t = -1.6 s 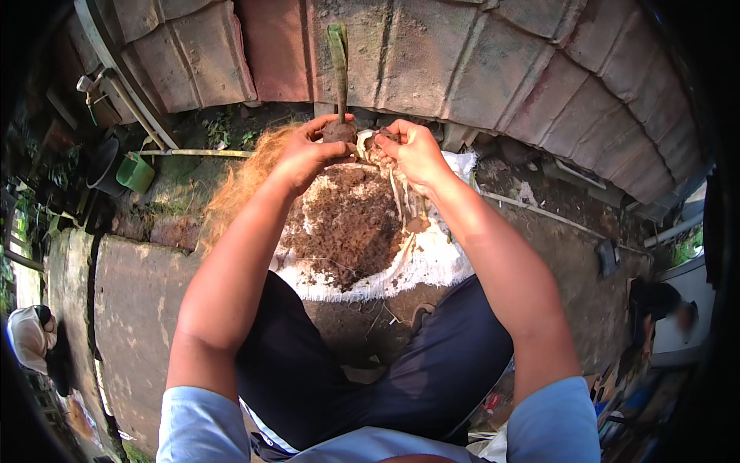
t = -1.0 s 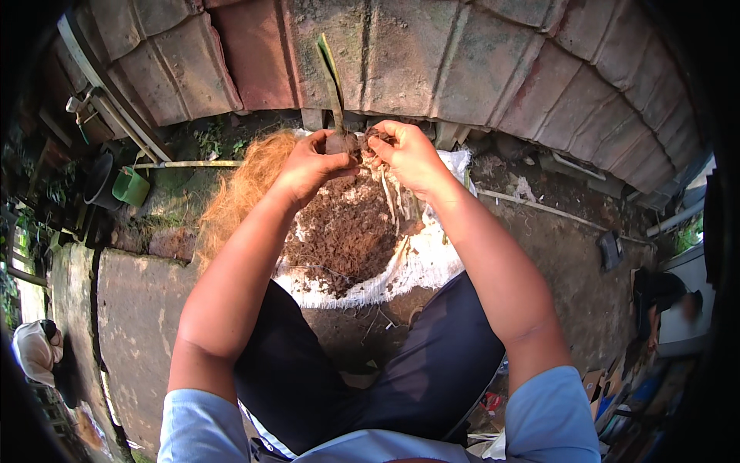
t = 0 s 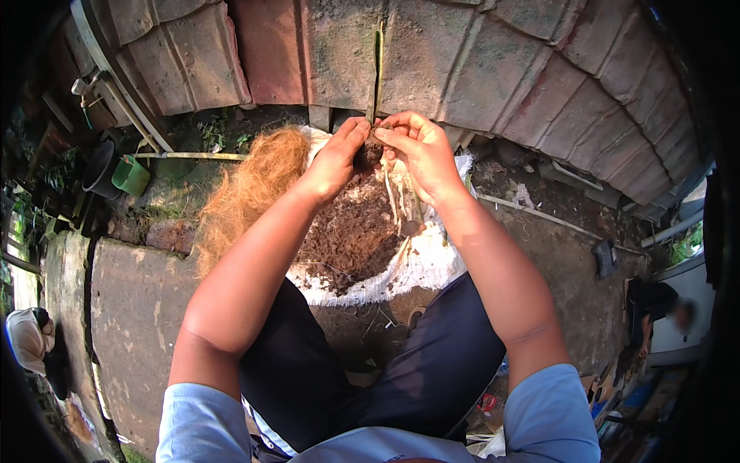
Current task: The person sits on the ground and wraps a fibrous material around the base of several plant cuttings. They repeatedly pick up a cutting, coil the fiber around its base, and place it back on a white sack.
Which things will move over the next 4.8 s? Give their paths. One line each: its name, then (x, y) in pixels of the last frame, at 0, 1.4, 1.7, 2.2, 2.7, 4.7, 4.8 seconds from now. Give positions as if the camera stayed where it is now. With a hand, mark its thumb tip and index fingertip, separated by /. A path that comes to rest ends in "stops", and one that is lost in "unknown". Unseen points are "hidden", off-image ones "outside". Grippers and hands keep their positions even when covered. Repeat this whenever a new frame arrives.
green plant cutting with soil ball: (370, 144) (364, 136) (342, 139) (333, 126) (361, 124) (341, 143) (343, 141)
left hand: (366, 122)/(378, 127) (366, 117)/(367, 125) (345, 117)/(351, 122) (323, 121)/(342, 114) (331, 106)/(360, 105) (320, 116)/(356, 123) (323, 117)/(359, 122)
right hand: (382, 131)/(383, 125) (373, 136)/(375, 122) (384, 136)/(382, 127) (366, 132)/(364, 121) (354, 121)/(352, 109) (351, 131)/(339, 124) (351, 129)/(343, 119)

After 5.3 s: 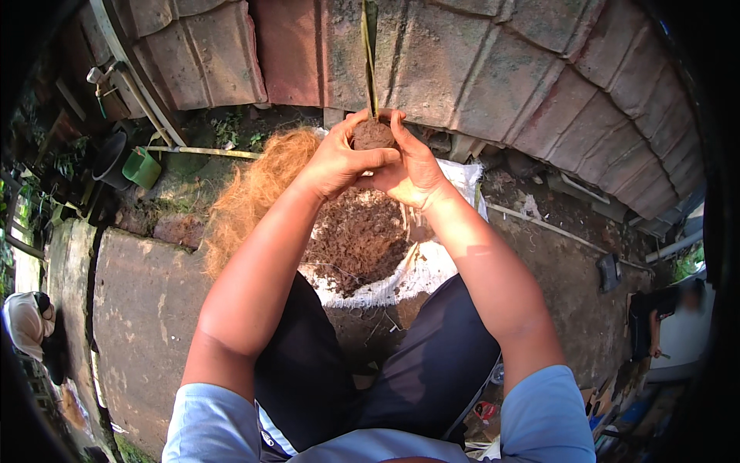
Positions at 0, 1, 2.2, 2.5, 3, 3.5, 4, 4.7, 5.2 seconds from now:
green plant cutting with soil ball: (373, 131) (378, 139) (368, 128) (400, 148) (406, 181) (413, 163) (382, 164) (370, 160) (373, 164)
left hand: (391, 149)/(397, 119) (398, 172)/(394, 139) (392, 158)/(362, 118) (407, 184)/(400, 138) (412, 208)/(419, 177) (424, 195)/(425, 157) (396, 189)/(387, 139) (390, 186)/(390, 159) (393, 192)/(396, 163)
right hand: (399, 113)/(361, 120) (372, 140)/(365, 134) (354, 136)/(363, 120) (391, 157)/(391, 137) (403, 185)/(399, 170) (405, 164)/(405, 149) (380, 153)/(374, 145) (371, 154)/(362, 149) (378, 163)/(367, 155)

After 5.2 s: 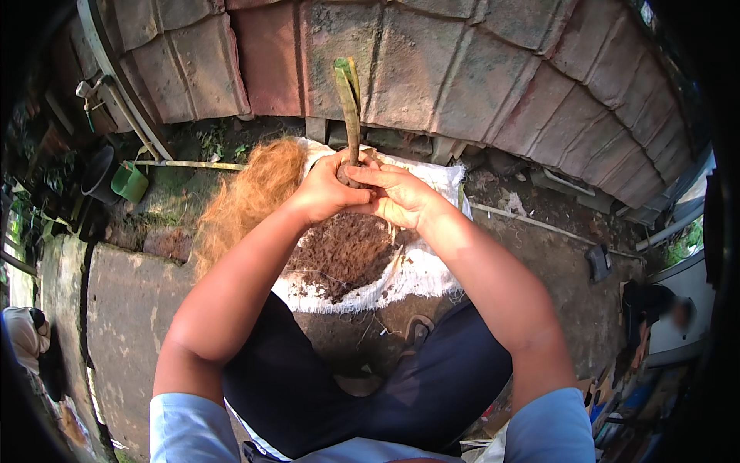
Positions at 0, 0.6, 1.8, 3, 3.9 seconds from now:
green plant cutting with soil ball: (353, 168) (364, 155) (320, 156) (322, 151) (345, 148)
left hand: (373, 194)/(375, 166) (380, 179)/(373, 148) (342, 172)/(331, 149) (339, 168)/(330, 148) (357, 166)/(349, 143)
right hand: (357, 166)/(346, 160) (360, 149)/(349, 151) (366, 157)/(365, 174) (353, 224)/(349, 222) (365, 151)/(366, 145)

